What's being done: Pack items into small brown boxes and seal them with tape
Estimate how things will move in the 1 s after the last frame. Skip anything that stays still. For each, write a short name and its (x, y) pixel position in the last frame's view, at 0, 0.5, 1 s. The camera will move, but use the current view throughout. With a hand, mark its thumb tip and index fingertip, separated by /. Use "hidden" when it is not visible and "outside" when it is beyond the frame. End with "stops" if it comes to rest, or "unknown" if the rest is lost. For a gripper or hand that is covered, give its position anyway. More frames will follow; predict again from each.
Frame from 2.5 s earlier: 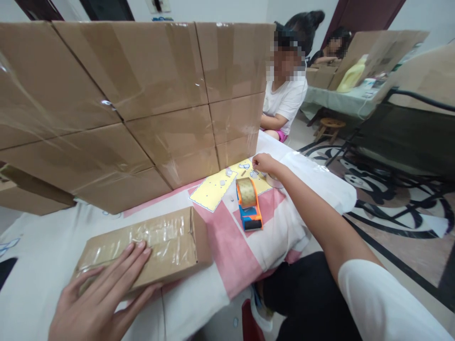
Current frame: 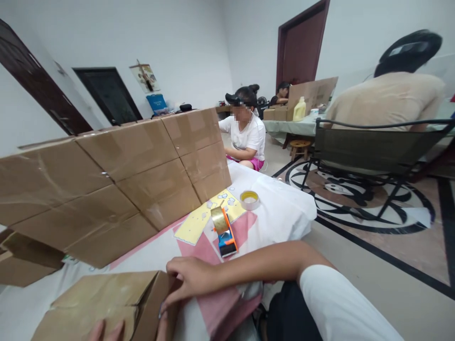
small brown cardboard box: (107, 308) (110, 311) (186, 160)
right hand: (162, 320)/(174, 282) (159, 325)/(151, 288) (232, 182)/(221, 157)

